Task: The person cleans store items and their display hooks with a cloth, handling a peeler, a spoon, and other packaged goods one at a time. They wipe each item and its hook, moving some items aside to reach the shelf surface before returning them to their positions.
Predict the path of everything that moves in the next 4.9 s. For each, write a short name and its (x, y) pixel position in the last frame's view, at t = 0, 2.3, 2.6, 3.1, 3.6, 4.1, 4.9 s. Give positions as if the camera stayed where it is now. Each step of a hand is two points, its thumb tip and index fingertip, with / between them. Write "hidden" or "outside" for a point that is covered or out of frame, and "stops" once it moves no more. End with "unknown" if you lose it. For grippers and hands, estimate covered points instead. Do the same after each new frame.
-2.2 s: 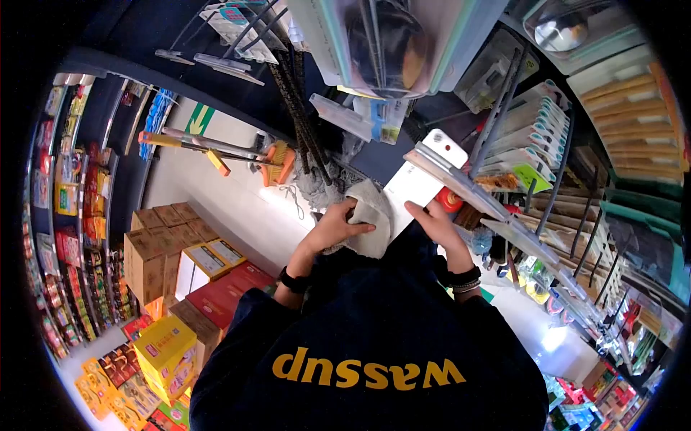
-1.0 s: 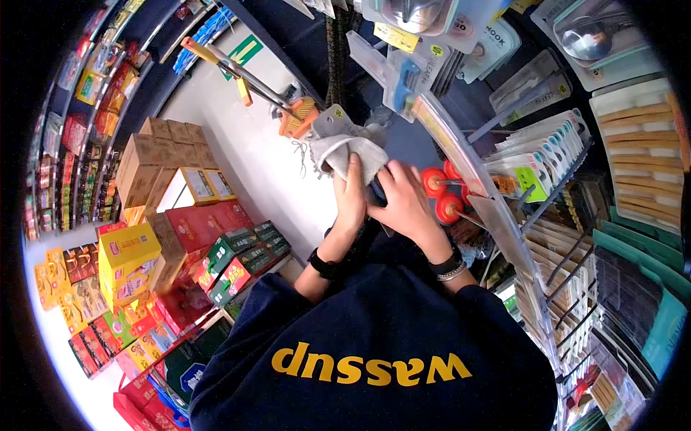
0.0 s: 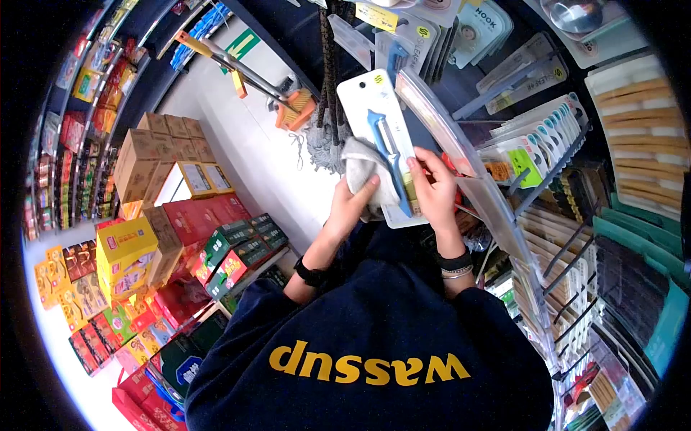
gray cleaning cloth: (367, 170) (318, 179) (302, 180) (318, 184) (324, 191) (321, 189) hidden
gray peeler on white card: (521, 75) (521, 75) (521, 75) (518, 69) (509, 74) (492, 81) (456, 118)
left hand: (377, 178)/(374, 167) (288, 171)/(296, 151) (287, 178)/(293, 160) (294, 182)/(302, 165) (315, 177)/(315, 158) (300, 184)/(303, 168) unknown
right hand: (410, 162)/(412, 149) (467, 100)/(504, 90) (480, 90)/(528, 97) (491, 84)/(507, 85) (498, 80)/(507, 80) (484, 92)/(503, 90) (439, 143)/(454, 132)

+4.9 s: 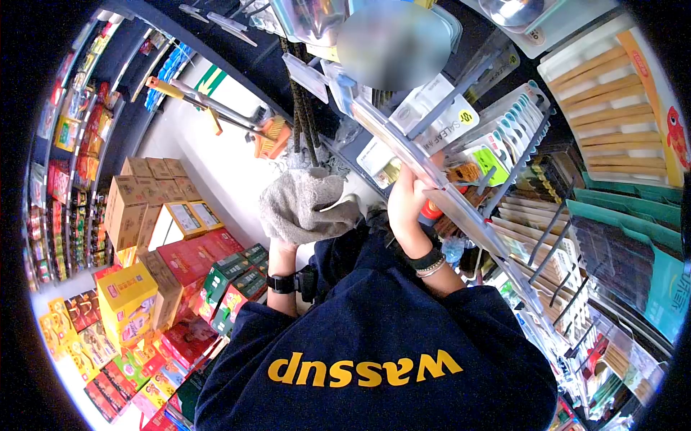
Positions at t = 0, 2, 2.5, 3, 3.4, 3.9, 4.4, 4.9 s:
gray cleaning cloth: hidden (334, 204) (334, 198) (324, 190) (353, 187) hidden hidden hidden
gray peeler on white card: (419, 129) (349, 180) (344, 187) (357, 182) (354, 158) (346, 169) (329, 172) (324, 218)
right hand: (407, 156)/(420, 142) (372, 199)/(368, 182) (361, 214)/(353, 190) (374, 186)/(369, 184) (369, 185)/(382, 150) (349, 198)/(342, 169) (336, 192)/(325, 171) (321, 245)/(299, 230)

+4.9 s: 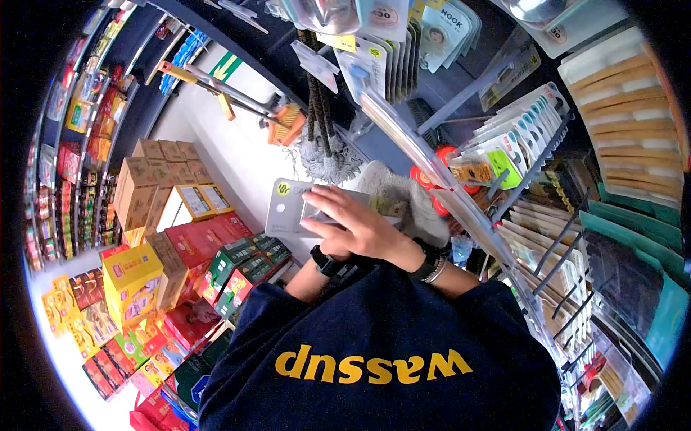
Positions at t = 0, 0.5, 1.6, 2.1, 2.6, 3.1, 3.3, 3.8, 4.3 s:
gray cleaning cloth: hidden hidden (318, 183) (283, 145) (242, 143) (261, 133) (261, 132) (265, 134) (255, 134)
gray peeler on white card: (329, 210) (337, 205) (342, 192) (319, 164) (362, 127) (366, 98) (361, 94) (350, 73) (350, 73)
right hand: (324, 237)/(303, 221) (334, 224)/(313, 208) (367, 212)/(372, 173) (344, 199)/(370, 178) (376, 173)/(398, 157) (373, 142)/(389, 132) (373, 139)/(392, 134) (403, 120)/(420, 111) (500, 69)/(533, 75)

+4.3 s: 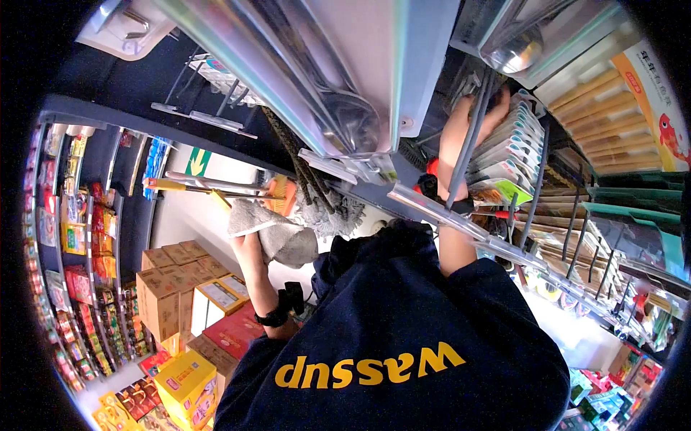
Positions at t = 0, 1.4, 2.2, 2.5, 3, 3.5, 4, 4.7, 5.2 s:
gray cleaning cloth: (273, 232) (280, 219) (320, 231) (334, 236) (336, 232) (317, 237) (337, 225) (323, 231) (295, 217)
gray peeler on white card: (471, 86) (438, 173) (400, 216) (350, 232) (335, 246) (346, 236) (352, 221) (350, 226) (334, 234)
left hand: (250, 215)/(245, 203) (243, 218)/(246, 199) (298, 223)/(289, 203) (361, 238)/(345, 213) (349, 249)/(341, 234) (292, 222)/(303, 197) (348, 233)/(337, 209) (305, 221)/(309, 211) (280, 207)/(276, 194)
right hand: (474, 96)/(503, 88) (452, 179)/(460, 166) (416, 205)/(415, 199) (365, 233)/(361, 221) (351, 262)/(339, 243) (365, 236)/(357, 223) (358, 229)/(356, 211) (357, 249)/(370, 214) (400, 233)/(398, 219)

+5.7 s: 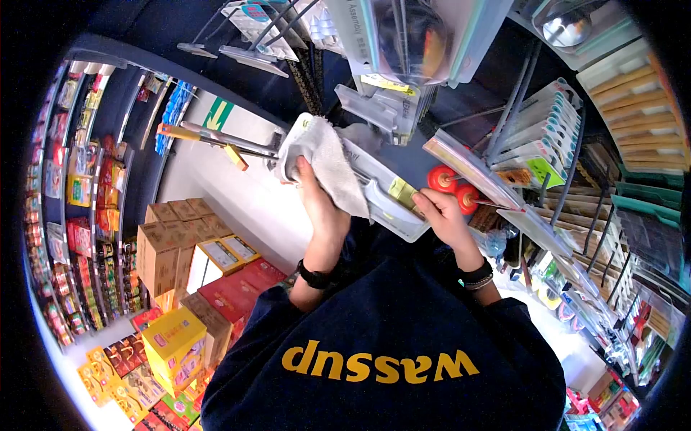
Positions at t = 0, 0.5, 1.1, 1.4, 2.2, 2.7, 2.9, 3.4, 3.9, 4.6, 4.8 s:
gray cleaning cloth: (324, 164) (361, 188) (334, 182) (364, 213) (373, 226) (335, 194) (330, 194) (390, 224) (359, 223) (352, 239) (370, 228)
gray peeler on white card: (362, 181) (351, 154) (348, 178) (340, 174) (342, 189) (361, 231) (367, 225) (354, 173) (325, 215) (322, 202) (319, 206)
left hand: (297, 160)/(312, 144) (342, 172)/(349, 163) (319, 178)/(328, 168) (349, 210)/(357, 200) (375, 220)/(377, 212) (303, 190)/(303, 182) (313, 191)/(318, 189) (398, 217)/(399, 207) (366, 222)/(363, 214) (363, 232)/(353, 224) (350, 233)/(345, 223)
right hand: (416, 197)/(422, 211) (401, 193)/(405, 203) (399, 210)/(403, 215) (392, 196)/(397, 207) (399, 235)/(405, 231) (390, 257)/(403, 257) (390, 247)/(400, 249) (397, 202)/(399, 199) (372, 241)/(380, 238) (369, 234)/(379, 234) (365, 244)/(379, 243)

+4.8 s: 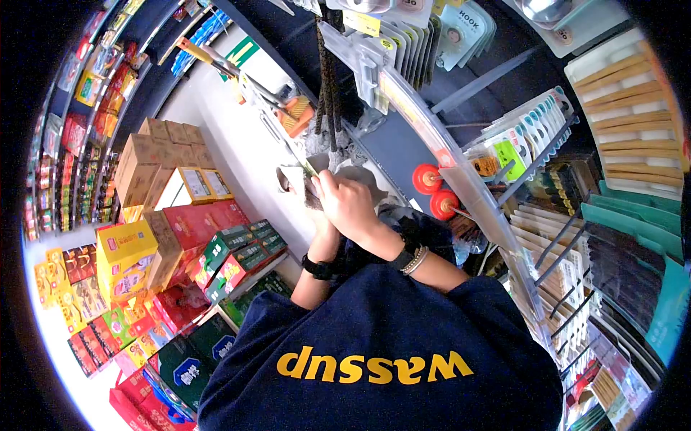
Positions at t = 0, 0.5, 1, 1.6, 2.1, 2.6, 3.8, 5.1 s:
gray cleaning cloth: (329, 181) (306, 178) (342, 171) (416, 172) (439, 151) (431, 188) (358, 165) (482, 102)
gray peeler on white card: (281, 131) (300, 189) (402, 162) (454, 196) (477, 190) (481, 184) (486, 171) (486, 171)
left hand: (308, 178)/(307, 169) (287, 169)/(307, 163) (347, 159)/(350, 147) (417, 172)/(425, 173) (436, 154)/(437, 166) (444, 193)/(451, 177) (332, 151)/(352, 140) (477, 89)/(494, 76)
right hand: (312, 182)/(326, 187) (330, 221)/(338, 218) (412, 216)/(419, 217) (434, 219)/(438, 208) (442, 219)/(445, 213) (444, 216)/(448, 209) (381, 191)/(392, 168) (412, 152)/(401, 155)

